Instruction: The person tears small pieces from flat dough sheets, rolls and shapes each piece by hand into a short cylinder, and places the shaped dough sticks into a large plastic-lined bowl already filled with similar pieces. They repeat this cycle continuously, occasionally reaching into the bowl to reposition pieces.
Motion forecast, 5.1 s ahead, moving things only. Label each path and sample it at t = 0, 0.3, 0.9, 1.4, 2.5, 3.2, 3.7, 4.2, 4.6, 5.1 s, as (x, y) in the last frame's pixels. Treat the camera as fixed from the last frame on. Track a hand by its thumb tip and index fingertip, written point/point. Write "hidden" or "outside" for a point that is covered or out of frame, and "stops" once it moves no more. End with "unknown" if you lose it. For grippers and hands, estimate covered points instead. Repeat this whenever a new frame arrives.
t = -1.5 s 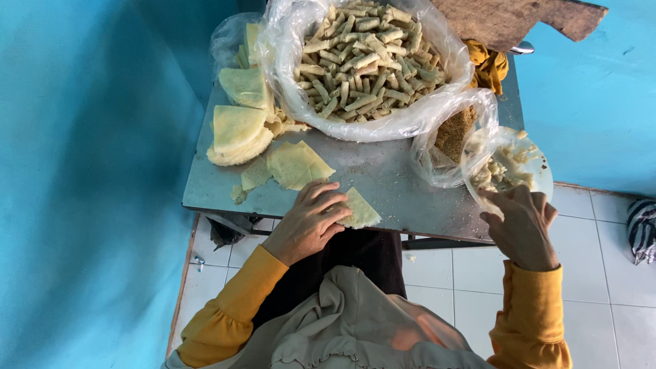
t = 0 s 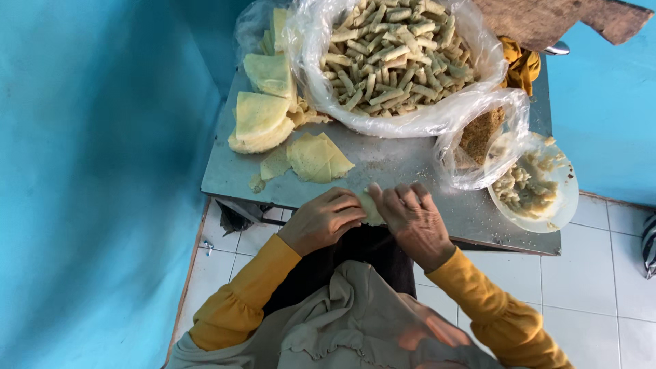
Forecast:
right hand: (394, 213)/(374, 186) (392, 213)/(367, 188) (402, 204)/(382, 198) (389, 208)/(368, 183) (445, 211)/(419, 197) (413, 234)/(389, 226) (470, 138)/(477, 120) (466, 131)/(485, 106) (388, 204)/(394, 189) (385, 229)/(390, 209)

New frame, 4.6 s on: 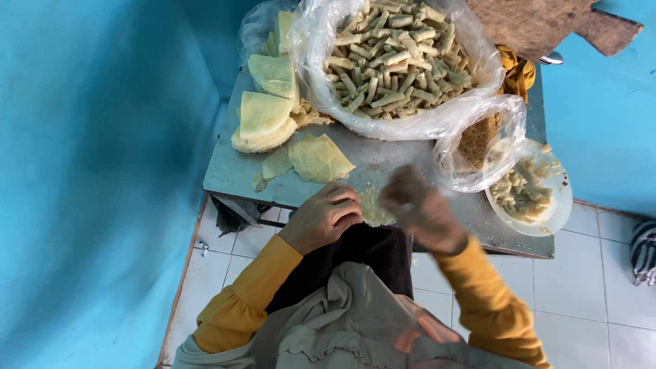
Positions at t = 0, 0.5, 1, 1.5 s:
right hand: (387, 205)/(393, 191) (384, 229)/(390, 210) (379, 231)/(383, 214) (386, 229)/(380, 211)

